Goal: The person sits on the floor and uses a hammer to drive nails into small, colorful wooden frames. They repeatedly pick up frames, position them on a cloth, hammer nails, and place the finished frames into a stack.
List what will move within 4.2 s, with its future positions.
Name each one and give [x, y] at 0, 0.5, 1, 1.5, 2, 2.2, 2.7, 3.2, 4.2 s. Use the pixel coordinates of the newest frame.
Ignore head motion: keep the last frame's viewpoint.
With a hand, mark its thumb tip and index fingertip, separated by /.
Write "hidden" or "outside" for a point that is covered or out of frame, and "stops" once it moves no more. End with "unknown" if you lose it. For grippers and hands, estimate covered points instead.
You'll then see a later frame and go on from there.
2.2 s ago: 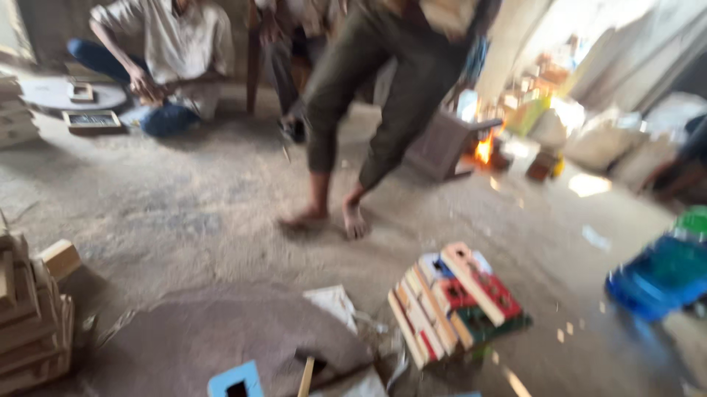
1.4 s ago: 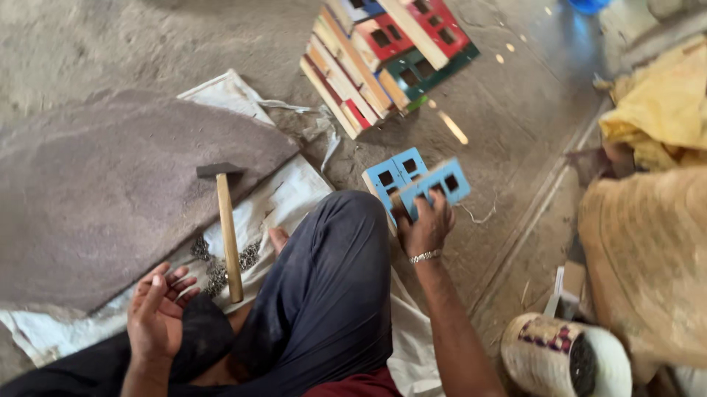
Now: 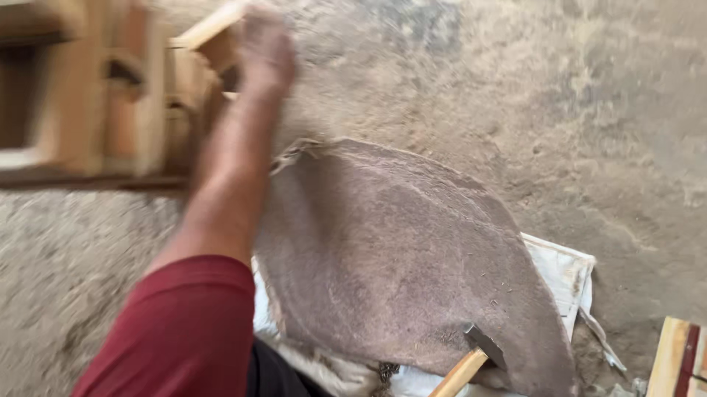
wooden-handled hammer: [466, 366] [464, 376] outside outside outside outside outside outside [468, 389]
rectangular wooden box frame: [215, 42] [259, 49] [335, 327] [343, 327] [335, 330] [337, 326] [347, 313] [374, 311] [372, 302]
left hand: [277, 55]/[271, 25] [274, 43]/[295, 19] [367, 318]/[381, 299] [349, 287]/[354, 263] [345, 296]/[363, 259] [349, 296]/[365, 259] [341, 300]/[356, 246] [351, 300]/[345, 269] [343, 320]/[315, 256]

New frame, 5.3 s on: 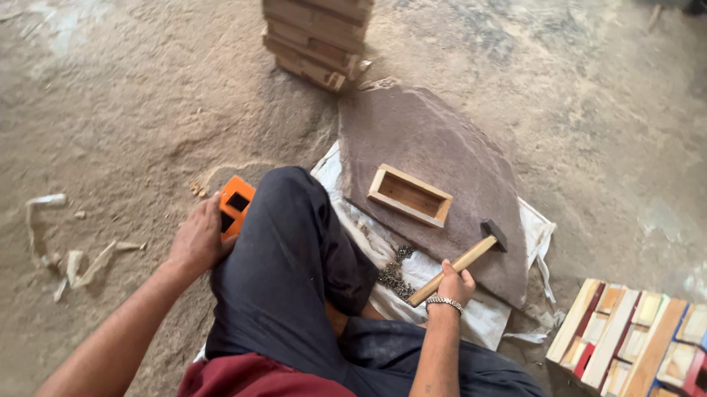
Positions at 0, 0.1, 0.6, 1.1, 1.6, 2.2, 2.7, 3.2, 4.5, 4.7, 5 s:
orange three-hole faceplate: [225, 217] [223, 214] [394, 192] [413, 202] [411, 202] [410, 199] [404, 193] stops
left hand: [240, 237]/[213, 192] [234, 231]/[207, 187] [376, 214]/[409, 168] [385, 215]/[381, 171] [380, 214]/[374, 174] [371, 205]/[392, 168] [375, 205]/[381, 163] [381, 209]/[367, 183] [383, 288]/[383, 285] [387, 285]/[384, 282] [390, 282]/[383, 279]
right hand: [447, 262]/[458, 265] [445, 261]/[455, 265] [437, 260]/[451, 263] [434, 245]/[468, 240] [413, 232]/[456, 222] [433, 228]/[443, 182] [420, 220]/[444, 178] [405, 227]/[459, 198] [429, 271]/[430, 271] stops

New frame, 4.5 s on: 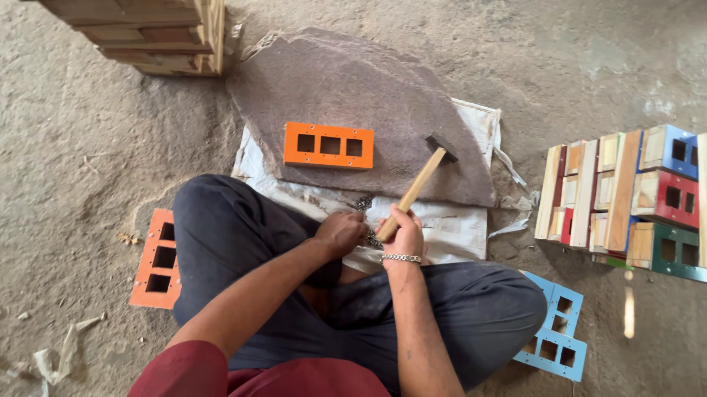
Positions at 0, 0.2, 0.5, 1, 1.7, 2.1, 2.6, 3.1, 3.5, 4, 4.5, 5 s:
wooden-handled hammer: [418, 185] [417, 186] [416, 187] [416, 187] [415, 186] [422, 185] [398, 170] [377, 169] [381, 166] [383, 164] [414, 144] [530, 180]
left hand: [362, 241]/[361, 238] [363, 237]/[360, 235] [364, 233]/[358, 233] [356, 200]/[357, 196] [352, 136]/[351, 133] [354, 140]/[355, 138] [356, 139]/[358, 137] [356, 139]/[356, 113] [355, 139]/[348, 110] [353, 138]/[346, 107] [349, 134]/[344, 106] [346, 133]/[343, 112]
right hand: [395, 207]/[399, 205] [393, 207]/[397, 205] [391, 207]/[395, 206] [389, 208]/[394, 206] [387, 213]/[394, 210] [416, 201]/[408, 197] [386, 215]/[411, 191] [374, 215]/[392, 185] [376, 215]/[395, 185] [379, 210]/[401, 179] [389, 204]/[419, 174] [433, 204]/[499, 193]

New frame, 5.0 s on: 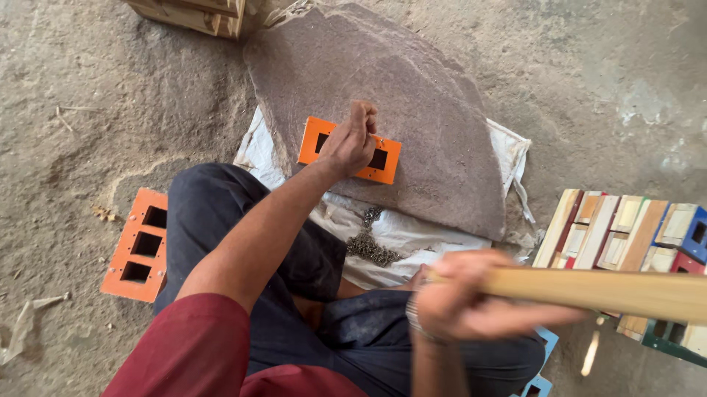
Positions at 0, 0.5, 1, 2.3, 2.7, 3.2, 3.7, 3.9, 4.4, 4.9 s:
wooden-handled hammer: [597, 292] [453, 186] [432, 214] [421, 223] [422, 221] [424, 222] [425, 226] [422, 219] [386, 195] [368, 176]
left hand: [367, 134]/[371, 112] [369, 131]/[370, 103] [370, 127]/[374, 105] [355, 244]/[361, 240] [361, 242]/[360, 239] [340, 142]/[343, 137] [338, 122]/[341, 119] [341, 124]/[345, 122] [343, 125]/[348, 120] [344, 123]/[340, 96]
right hand: [464, 263]/[544, 278] [397, 229]/[428, 216] [404, 242]/[440, 223] [406, 232]/[423, 217] [406, 233]/[422, 217] [407, 233]/[423, 215] [407, 237]/[427, 219] [397, 240]/[428, 221] [368, 243]/[395, 212] [360, 223]/[379, 189]

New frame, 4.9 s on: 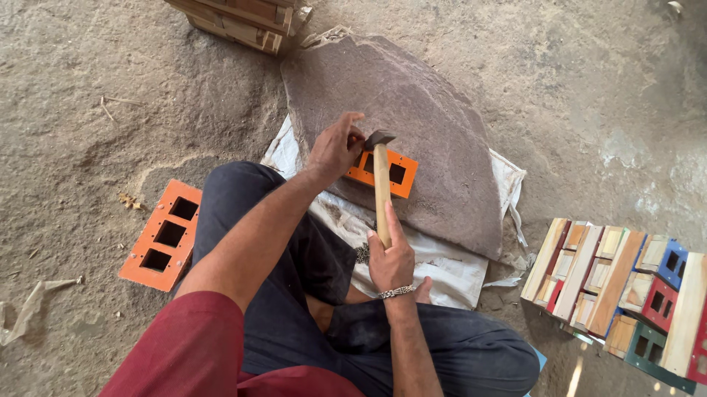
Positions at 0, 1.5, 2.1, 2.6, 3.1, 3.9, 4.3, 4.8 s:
wooden-handled hammer: [382, 190] [393, 183] [415, 197] [427, 237] [424, 231] [403, 224] [406, 227] [407, 228]
rectangular wooden box frame: [372, 169] [372, 169] [372, 169] [362, 137] [368, 175] [353, 168] stops
orange three-hole faceplate: [373, 164] [373, 164] [373, 164] [363, 134] [369, 171] [353, 165] stops
left hand: [361, 141]/[360, 116] [343, 133]/[349, 116] [347, 128]/[348, 103] [356, 163]/[355, 115] [351, 183]/[375, 148] [364, 254]/[367, 246] [371, 255]/[367, 250] [375, 231]/[368, 228]
right hand: [371, 233]/[392, 202] [384, 220]/[413, 192] [390, 242]/[422, 220] [402, 258]/[434, 241] [400, 250]/[429, 235] [383, 250]/[412, 230] stops

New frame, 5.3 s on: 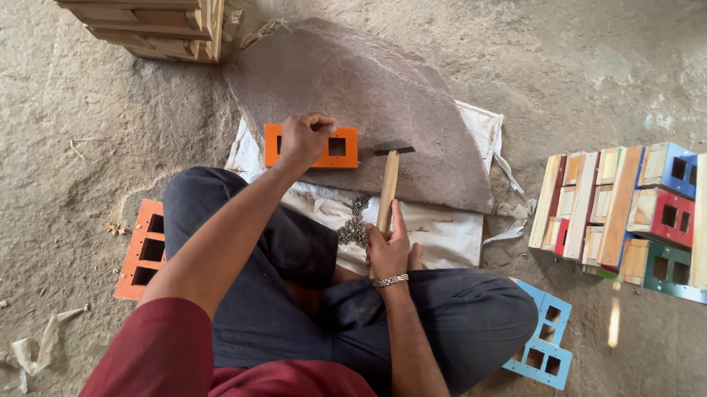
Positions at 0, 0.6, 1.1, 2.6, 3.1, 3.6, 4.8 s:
wooden-handled hammer: [387, 196] [389, 193] [375, 173] [389, 148] [368, 163] [386, 177] [420, 204]
left hand: [332, 128]/[332, 123] [338, 133]/[340, 131] [339, 131]/[342, 130] [330, 132]/[323, 99] [328, 129]/[325, 107] [328, 131]/[325, 108] [358, 230]/[366, 220]
right hand: [368, 227]/[396, 200] [369, 231]/[397, 204] [363, 223]/[385, 190] [382, 209]/[408, 173] [366, 205]/[388, 177] [376, 221]/[398, 193] [404, 213]/[423, 199]

